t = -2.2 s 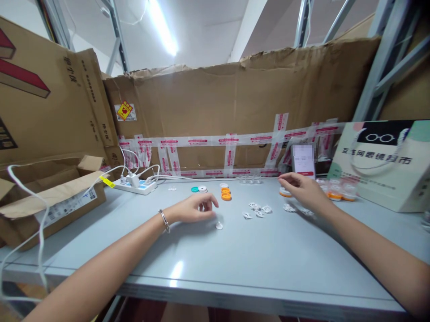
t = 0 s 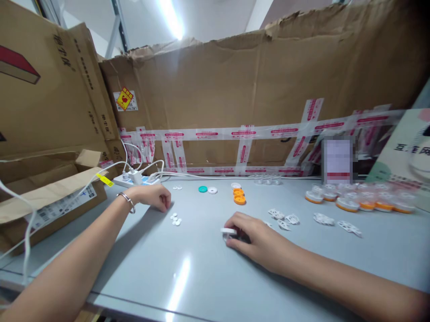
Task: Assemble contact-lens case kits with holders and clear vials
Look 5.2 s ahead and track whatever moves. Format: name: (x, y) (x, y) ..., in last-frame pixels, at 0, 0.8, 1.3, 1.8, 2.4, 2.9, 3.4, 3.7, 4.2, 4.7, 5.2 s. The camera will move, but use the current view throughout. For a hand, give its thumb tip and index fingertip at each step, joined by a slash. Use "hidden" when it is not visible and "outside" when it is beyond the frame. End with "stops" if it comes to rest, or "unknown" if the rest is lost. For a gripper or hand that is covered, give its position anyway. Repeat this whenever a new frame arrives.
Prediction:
white round cap: (228, 232) (217, 221) (214, 225) (211, 230) (215, 225) (221, 225) stops
small white gear: hidden hidden hidden hidden hidden hidden hidden hidden hidden (176, 216) (182, 223)
left hand: (165, 211)/(167, 209) (172, 198)/(169, 199) (193, 205)/(190, 206) (214, 224)/(215, 227) (210, 223)/(213, 224) (214, 229)/(221, 227) (214, 230)/(224, 228) (213, 231)/(223, 229) (214, 233)/(225, 234) (174, 214)/(175, 213) (182, 224)/(183, 224)
right hand: (229, 241)/(226, 237) (229, 226)/(220, 228) (226, 236)/(213, 233) (226, 241)/(208, 235) (230, 240)/(213, 233) (229, 231)/(226, 225) (226, 230)/(219, 227) (226, 229)/(216, 225) (227, 233)/(217, 234) (227, 230)/(222, 226) (227, 231)/(220, 225)

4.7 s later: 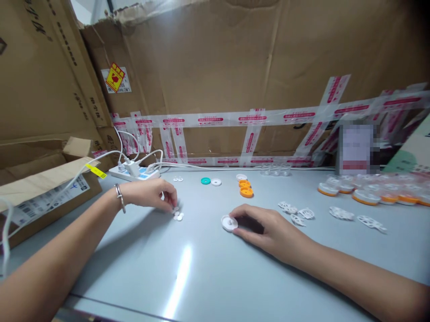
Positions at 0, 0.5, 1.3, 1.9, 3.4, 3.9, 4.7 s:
small white gear: (177, 212) (184, 219) (223, 225) hidden hidden hidden hidden
left hand: (175, 210)/(176, 208) (184, 221)/(185, 220) (221, 223)/(227, 229) (197, 203)/(202, 204) (232, 217)/(231, 219) (232, 228)/(235, 217) (231, 227)/(234, 214)
right hand: (236, 228)/(230, 224) (237, 229)/(228, 222) (236, 231)/(227, 224) (236, 230)/(226, 225) (240, 219)/(231, 219) (242, 218)/(233, 219) unknown

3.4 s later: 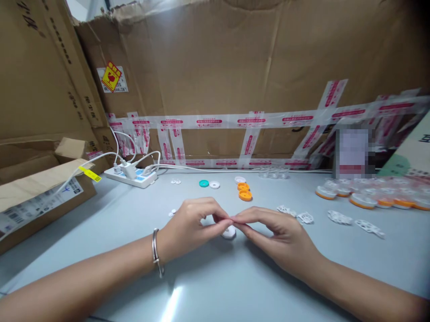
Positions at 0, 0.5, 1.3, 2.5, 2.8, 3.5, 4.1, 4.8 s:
white round cap: (229, 233) (229, 224) (228, 225) (229, 224) (229, 220) (243, 210) (241, 213) (243, 219)
orange screw lid: (245, 196) (245, 196) (245, 196) (245, 196) (245, 196) (227, 199) (226, 206) (233, 216)
left hand: (232, 224)/(231, 225) (231, 234)/(234, 222) (230, 233)/(234, 219) (231, 232)/(231, 220) (230, 232)/(227, 215) (230, 201)/(230, 203) (230, 208)/(233, 197) (233, 222)/(236, 209)

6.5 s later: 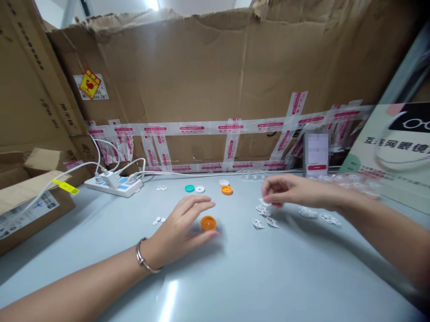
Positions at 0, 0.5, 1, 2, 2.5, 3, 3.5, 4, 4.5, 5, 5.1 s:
white lens holder stem: (306, 212) (306, 212) (288, 206) (217, 221) (217, 217) (218, 219) (219, 220) (217, 217) stops
white lens basket cover: (264, 211) (264, 211) (264, 211) hidden hidden hidden hidden hidden (260, 209) (241, 198) (232, 205)
left hand: (214, 233)/(218, 207) (210, 228)/(220, 229) (204, 225)/(218, 226) (214, 227)/(221, 216) (214, 225)/(218, 215) (214, 226)/(221, 215) (216, 228)/(221, 222) (213, 225)/(214, 220) (208, 220)/(212, 211) (210, 221)/(212, 214) (212, 223)/(213, 215)
right hand: (263, 204)/(266, 203) (261, 204)/(265, 205) (290, 211)/(288, 204) (218, 219)/(215, 217) (220, 214)/(212, 213) (220, 214)/(211, 213) (216, 222)/(218, 220) (216, 222)/(217, 221) (258, 209)/(257, 205) (243, 203)/(236, 196) (233, 211)/(228, 204)

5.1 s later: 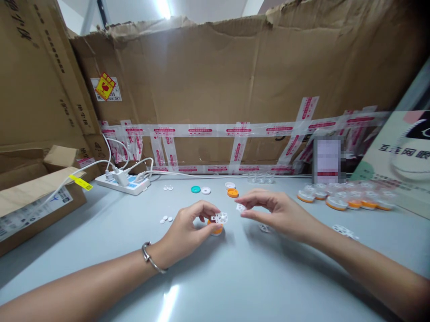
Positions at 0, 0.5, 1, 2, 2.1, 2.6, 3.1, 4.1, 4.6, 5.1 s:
orange screw lid: (217, 230) (217, 230) (217, 230) (217, 230) (217, 230) (215, 225) (219, 230) (213, 220) (212, 216) (234, 257)
white lens holder stem: (221, 217) (221, 220) (219, 218) (223, 221) (222, 221) (230, 213) (219, 224) (215, 213) (215, 209) (234, 237)
white lens basket cover: (241, 207) (240, 205) (235, 210) (225, 223) (224, 222) hidden hidden hidden hidden hidden
clear plastic vial: hidden hidden hidden hidden hidden hidden hidden (275, 177) (278, 169) (238, 197)
left hand: (220, 224)/(221, 216) (221, 228)/(220, 218) (218, 224)/(218, 217) (220, 227)/(221, 221) (220, 228)/(220, 218) (220, 236)/(215, 215) (225, 237)/(222, 229) (217, 227)/(218, 216) (217, 224)/(216, 208) (246, 268)/(233, 239)
right hand: (241, 213)/(236, 206) (238, 210)/(229, 203) (237, 204)/(244, 207) (225, 219)/(225, 217) (225, 219)/(225, 217) (229, 212)/(226, 208) (222, 226)/(220, 229) (267, 167)/(266, 163) (269, 167)/(269, 163) (238, 195)/(232, 183)

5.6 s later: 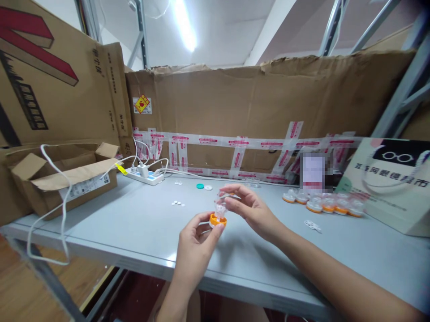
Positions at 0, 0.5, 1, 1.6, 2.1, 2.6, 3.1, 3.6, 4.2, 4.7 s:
white lens holder stem: (220, 211) (216, 210) (216, 211) (215, 212) (217, 213) (220, 210) (227, 217) (226, 215) (223, 213) (222, 211)
clear plastic vial: (221, 201) (216, 208) (216, 209) (216, 210) (217, 212) (221, 209) (239, 192) (223, 207) stops
left hand: (223, 224)/(219, 216) (222, 225)/(217, 215) (221, 225)/(217, 215) (219, 225)/(217, 215) (220, 227)/(219, 219) (224, 225)/(219, 214) (228, 231)/(221, 219) (228, 231)/(222, 219) (225, 228)/(221, 218) (224, 224)/(220, 216)
right hand: (226, 200)/(221, 193) (220, 212)/(216, 204) (221, 213)/(217, 205) (219, 217)/(218, 208) (219, 216)/(215, 208) (218, 216)/(221, 207) (240, 199)/(240, 191) (229, 210)/(228, 203) (223, 215)/(223, 209) (220, 216)/(223, 208)

